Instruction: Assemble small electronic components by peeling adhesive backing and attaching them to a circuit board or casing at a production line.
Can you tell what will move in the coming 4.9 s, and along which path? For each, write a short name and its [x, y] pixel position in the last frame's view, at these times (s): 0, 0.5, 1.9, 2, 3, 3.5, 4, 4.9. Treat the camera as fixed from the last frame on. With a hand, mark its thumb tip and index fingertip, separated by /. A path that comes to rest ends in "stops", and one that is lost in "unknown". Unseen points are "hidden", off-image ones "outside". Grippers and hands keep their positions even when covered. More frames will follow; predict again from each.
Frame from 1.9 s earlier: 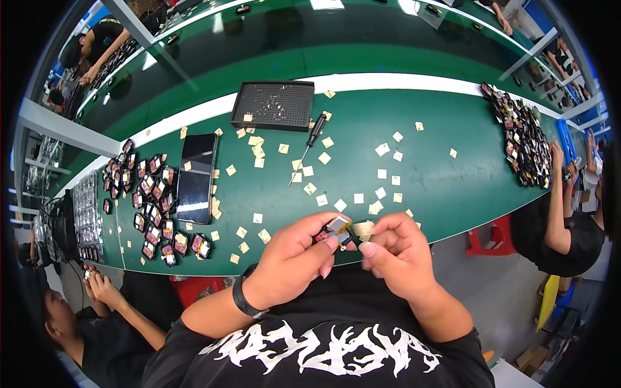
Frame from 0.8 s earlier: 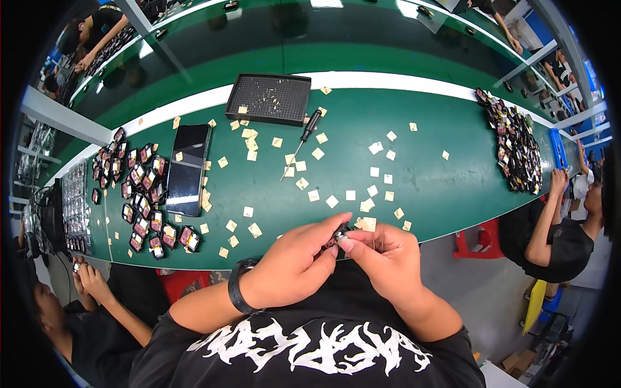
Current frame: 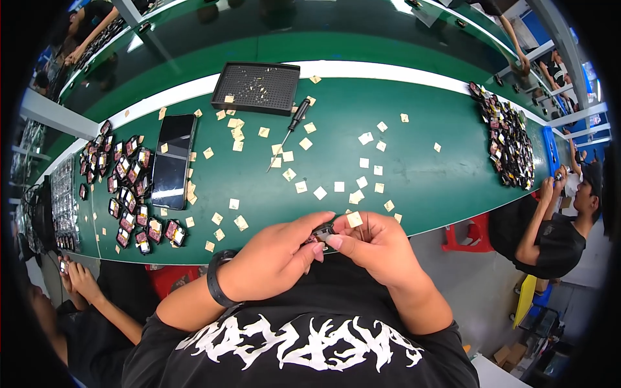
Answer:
black watch casing with circuit board: [325, 236] [316, 242] [305, 238] [299, 234] hidden hidden hidden hidden
black watch casing with circuit board: hidden hidden hidden hidden hidden [469, 161] [332, 205] [307, 197]
thin metal tweezers: hidden hidden hidden hidden hidden hidden [397, 210] [357, 209]
left hand: [312, 250]/[329, 216] [309, 256]/[328, 222] [294, 247]/[303, 226] [290, 244]/[298, 224] [167, 163]/[151, 145] [300, 224]/[299, 202] [321, 207]/[327, 195] [309, 205]/[308, 181]
right hand: [334, 236]/[331, 229] [343, 235]/[337, 229] [401, 206]/[396, 210] [403, 207]/[399, 211] [494, 163]/[496, 148] [476, 164]/[478, 158] [345, 234]/[338, 230] [356, 230]/[345, 224]

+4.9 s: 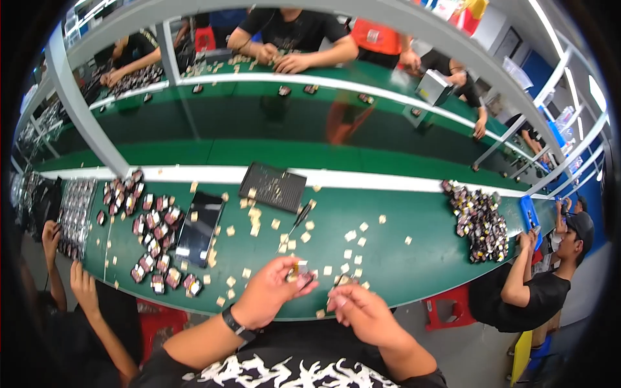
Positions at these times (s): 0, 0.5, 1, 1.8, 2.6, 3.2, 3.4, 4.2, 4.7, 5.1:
black watch casing with circuit board: [302, 275] [301, 279] [294, 284] [292, 279] [299, 280] [312, 287] [298, 291] [304, 294] [306, 292] [308, 291]
thin metal tweezers: [339, 285] [336, 326] hidden hidden [342, 333] hidden hidden hidden hidden hidden
left hand: [303, 280]/[303, 263] [303, 284]/[304, 265] [292, 291]/[296, 275] [294, 286]/[294, 276] [295, 285]/[304, 267] [300, 294]/[307, 278] [295, 295]/[302, 285] [304, 296]/[307, 293] stops
right hand: [337, 300]/[329, 296] [320, 295]/[323, 289] [333, 289]/[332, 287] [328, 293]/[320, 288] [322, 301]/[323, 298] [319, 297]/[325, 294] [311, 301]/[320, 299] [319, 301]/[318, 293] [315, 299]/[315, 293] [313, 298]/[314, 295]

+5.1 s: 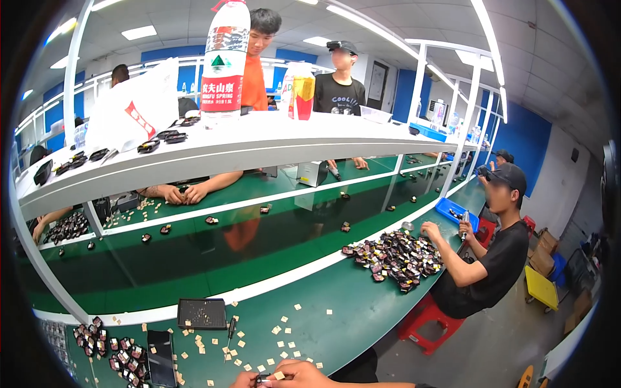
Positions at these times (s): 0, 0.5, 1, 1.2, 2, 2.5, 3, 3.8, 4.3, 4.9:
black watch casing with circuit board: [264, 380] outside outside [264, 382] [237, 384] [185, 370] hidden hidden hidden hidden
black watch casing with circuit board: [292, 364] [292, 364] [292, 364] [292, 364] [292, 364] [299, 363] [294, 362] [242, 382] stops
left hand: [265, 387]/[267, 381] outside/[266, 381] outside [261, 387]/[269, 376] outside/[234, 369] [187, 375]/[182, 364] [127, 362]/[123, 359] [240, 382]/[245, 373] [242, 380]/[245, 377] [232, 376]/[235, 376]
right hand: [272, 384]/[272, 382] [265, 386]/[269, 383] outside/[265, 387] [276, 382]/[274, 373] [286, 374]/[284, 368] [300, 373]/[294, 353] [296, 370]/[290, 351] outside/[254, 377] [265, 371]/[273, 374] [266, 376]/[256, 370]

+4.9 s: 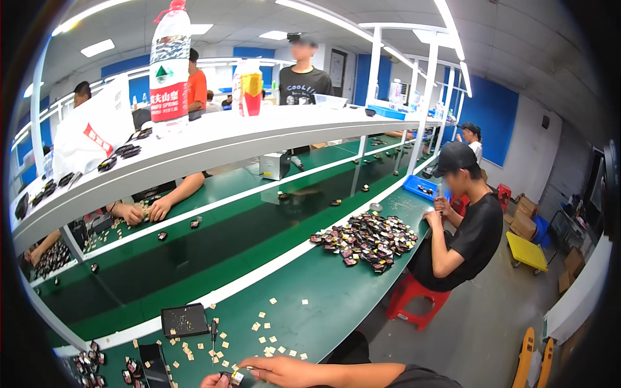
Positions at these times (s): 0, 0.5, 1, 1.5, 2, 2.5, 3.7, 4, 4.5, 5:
black watch casing with circuit board: [231, 379] [234, 375] [228, 371] [233, 375] [240, 379] [246, 384] [256, 381] [253, 385] [265, 379] [257, 387]
thin metal tweezers: hidden [265, 372] outside outside hidden hidden hidden hidden hidden hidden
left hand: [223, 378]/[226, 377] [235, 380]/[232, 373] [230, 376]/[226, 368] [234, 382]/[231, 374] [238, 384]/[239, 375] outside/[251, 378] outside/[255, 380] outside/[249, 381] [266, 387]/[255, 379] outside/[251, 386]
right hand: [253, 373]/[244, 368] [264, 377]/[261, 373] [251, 380]/[254, 377] [249, 380]/[256, 374] [249, 378]/[245, 364] [261, 381]/[258, 378] [262, 378]/[264, 373] [261, 383]/[262, 379] [271, 377]/[271, 379] [261, 386]/[260, 387]

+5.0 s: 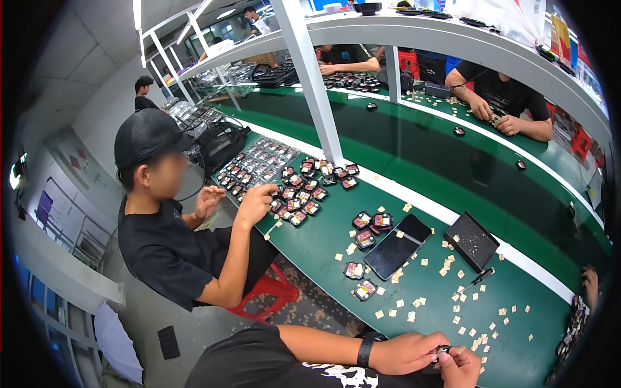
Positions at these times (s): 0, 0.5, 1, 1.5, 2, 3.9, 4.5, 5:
black watch casing with circuit board: [441, 353] [439, 336] [437, 354] [439, 355] [442, 359] [335, 215] [342, 224] [341, 225]
thin metal tweezers: hidden hidden [435, 379] outside outside hidden hidden hidden
left hand: [433, 356]/[441, 348] [427, 347]/[454, 323] [416, 360]/[452, 337] [414, 360]/[455, 340] [415, 363]/[464, 341] [334, 220]/[329, 213] [343, 224]/[334, 222] [358, 243]/[348, 230]
right hand: [442, 355]/[439, 353] [456, 364]/[456, 368] [442, 379]/[449, 370] [427, 385]/outside [434, 385]/[437, 375] unknown

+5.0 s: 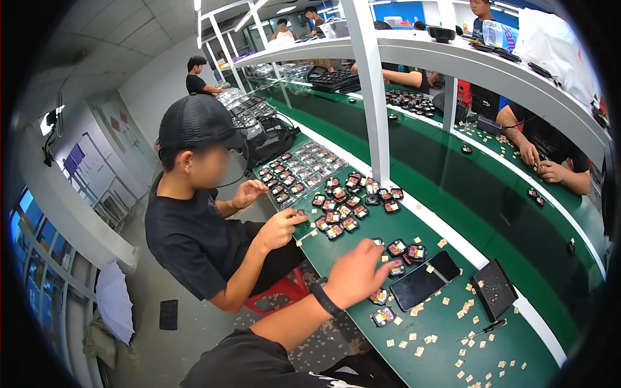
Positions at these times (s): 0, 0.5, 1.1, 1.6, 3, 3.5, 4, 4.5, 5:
black watch casing with circuit board: hidden hidden [441, 364] [439, 363] [442, 376] [446, 371] [441, 374] [449, 377] [441, 384]
left hand: [388, 267]/[382, 252] [454, 382]/outside [440, 373]/[448, 370] [437, 371]/[453, 358] [430, 381]/[456, 364] [435, 378]/[461, 361] [435, 377]/[448, 370] [439, 380]/[452, 372] outside/[444, 382]

